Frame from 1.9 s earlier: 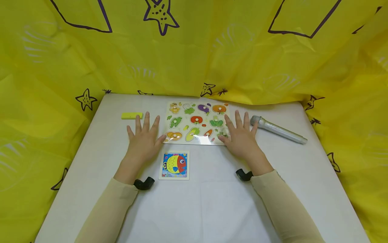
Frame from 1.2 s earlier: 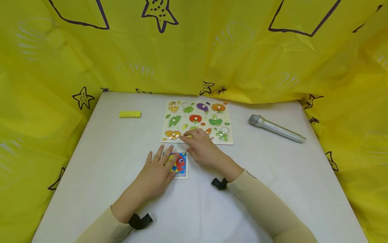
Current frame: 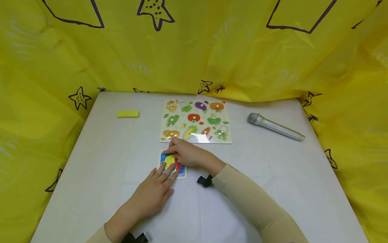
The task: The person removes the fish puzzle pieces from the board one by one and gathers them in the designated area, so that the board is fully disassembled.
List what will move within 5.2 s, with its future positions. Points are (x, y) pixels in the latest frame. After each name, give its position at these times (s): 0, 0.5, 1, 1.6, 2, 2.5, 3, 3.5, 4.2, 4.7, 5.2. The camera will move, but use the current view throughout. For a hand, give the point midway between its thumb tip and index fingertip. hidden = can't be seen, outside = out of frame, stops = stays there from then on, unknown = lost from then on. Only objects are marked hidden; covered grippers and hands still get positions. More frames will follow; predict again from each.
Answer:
blue corner puzzle piece with yellow patch: (165, 157) (165, 157) (165, 156) (165, 155) (166, 155) (166, 155) (174, 151) (197, 152) stops
right hand: (169, 154) (168, 154) (169, 154) (169, 155) (167, 154) (166, 153) (177, 147) (198, 150) (199, 149) (193, 147) (173, 155)

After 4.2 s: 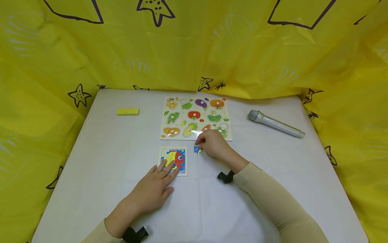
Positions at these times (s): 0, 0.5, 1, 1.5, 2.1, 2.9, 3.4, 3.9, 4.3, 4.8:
yellow, red and blue edge puzzle piece: (174, 153) (174, 153) (174, 153) (174, 153) (174, 153) (173, 153) (173, 152) (172, 149) (183, 148) (208, 148)
right hand: (200, 146) (194, 145) (174, 152) (174, 153) (176, 153) (176, 154) (174, 152) (175, 148) (186, 146) (212, 145)

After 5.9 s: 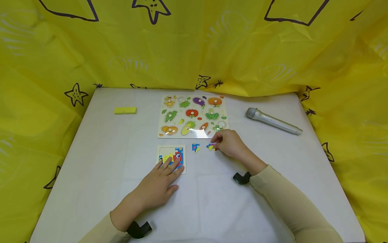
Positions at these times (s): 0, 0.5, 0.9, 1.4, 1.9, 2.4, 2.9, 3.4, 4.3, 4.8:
blue and red corner puzzle piece: (179, 152) (179, 152) (179, 152) (179, 152) (180, 152) (180, 152) (179, 152) (179, 152) (202, 145) (220, 145)
right hand: (216, 145) (215, 145) (197, 145) (180, 152) (181, 154) (182, 149) (179, 150) (179, 150) (203, 144) (223, 144)

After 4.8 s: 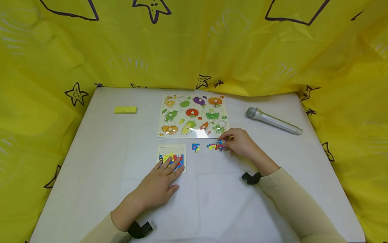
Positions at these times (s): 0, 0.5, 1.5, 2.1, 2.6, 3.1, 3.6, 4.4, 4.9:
blue and red corner puzzle piece: (221, 144) (230, 145) stops
right hand: (223, 144) (232, 145) (234, 145) (229, 144) (204, 147) (170, 149) (166, 154) (166, 155) (165, 157)

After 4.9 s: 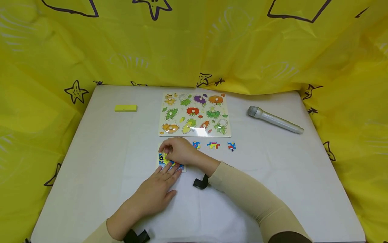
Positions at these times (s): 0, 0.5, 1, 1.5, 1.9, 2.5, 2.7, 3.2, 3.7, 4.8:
fish tail puzzle piece: (163, 157) (163, 156) (168, 150) (182, 146) (193, 147) (198, 157) (198, 159) stops
right hand: (165, 156) (164, 154) (169, 148) (184, 144) (196, 146) (202, 156) (201, 157) (201, 159) (201, 158) (171, 150)

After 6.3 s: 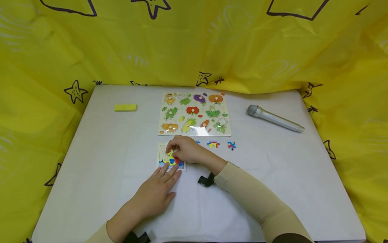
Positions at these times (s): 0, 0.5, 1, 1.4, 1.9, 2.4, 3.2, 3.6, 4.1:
yellow fish body puzzle piece with blue fin: (172, 158) (171, 158) (172, 153) (186, 150) (208, 153) (214, 158) (214, 159) (215, 164) hidden
right hand: (172, 155) (171, 154) (174, 150) (188, 147) (211, 149) (217, 154) (215, 152) (197, 151) (178, 156)

